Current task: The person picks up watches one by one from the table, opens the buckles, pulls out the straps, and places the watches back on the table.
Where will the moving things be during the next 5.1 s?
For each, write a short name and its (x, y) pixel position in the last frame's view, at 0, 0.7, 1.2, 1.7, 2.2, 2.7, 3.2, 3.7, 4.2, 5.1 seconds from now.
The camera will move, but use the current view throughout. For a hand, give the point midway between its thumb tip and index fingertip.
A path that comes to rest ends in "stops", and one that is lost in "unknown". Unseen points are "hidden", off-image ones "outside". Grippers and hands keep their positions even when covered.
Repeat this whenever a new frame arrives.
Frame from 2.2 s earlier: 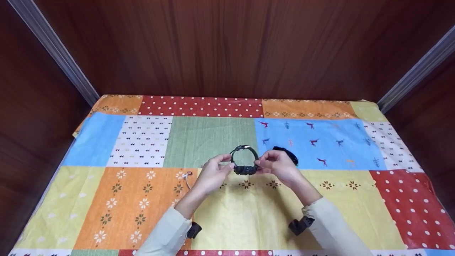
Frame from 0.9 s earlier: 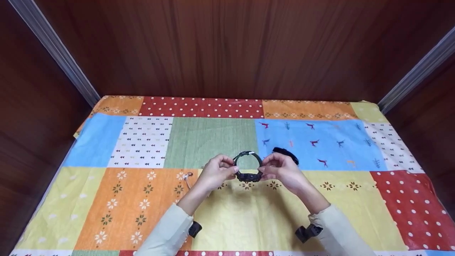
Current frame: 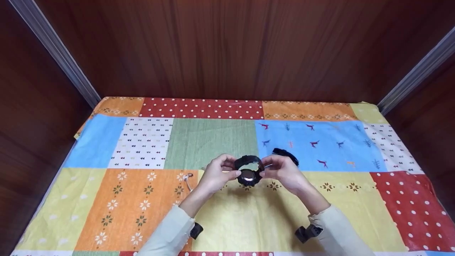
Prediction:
left hand: (242, 165) (244, 165) (244, 166) (245, 165) (252, 160) (254, 161) (255, 159) (252, 160) (250, 160) (245, 161)
right hand: (263, 169) (262, 167) (258, 161) (255, 162) (255, 161) (255, 162) (256, 161) stops

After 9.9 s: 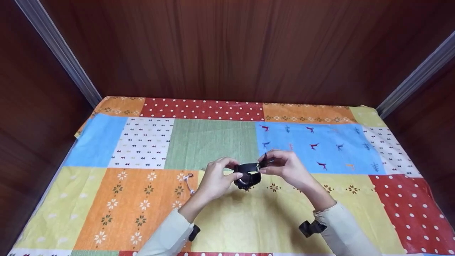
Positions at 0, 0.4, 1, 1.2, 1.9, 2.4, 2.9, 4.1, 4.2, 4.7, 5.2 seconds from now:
left hand: (245, 167) (244, 168) (250, 163) (253, 163) (253, 164) (253, 166) (255, 159) stops

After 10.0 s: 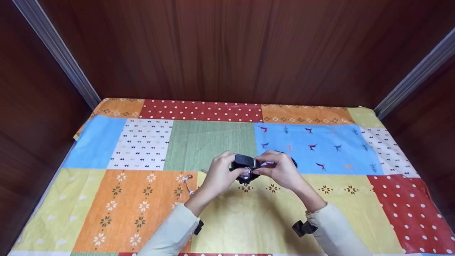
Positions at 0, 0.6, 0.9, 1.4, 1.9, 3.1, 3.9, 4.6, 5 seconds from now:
right hand: (257, 163) (258, 165) (259, 165) (263, 164) (265, 163) (262, 163) (266, 165) (263, 165) (262, 165)

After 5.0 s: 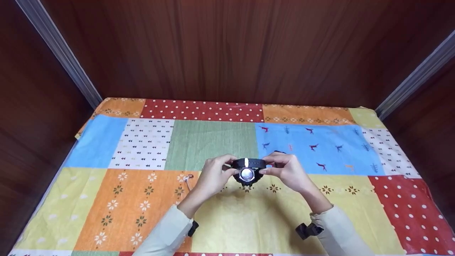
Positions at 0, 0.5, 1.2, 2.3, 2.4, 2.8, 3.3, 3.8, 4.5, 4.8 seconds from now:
black digital sports watch: (247, 174) (248, 175) (248, 177) (251, 176) (251, 177) (248, 178) (242, 180) (235, 182) stops
left hand: (243, 164) (243, 163) (243, 164) (236, 162) (236, 161) (235, 160) (231, 159) (226, 160) stops
right hand: (263, 165) (264, 165) (266, 166) (275, 160) (275, 160) (270, 159) (259, 157) (250, 159) stops

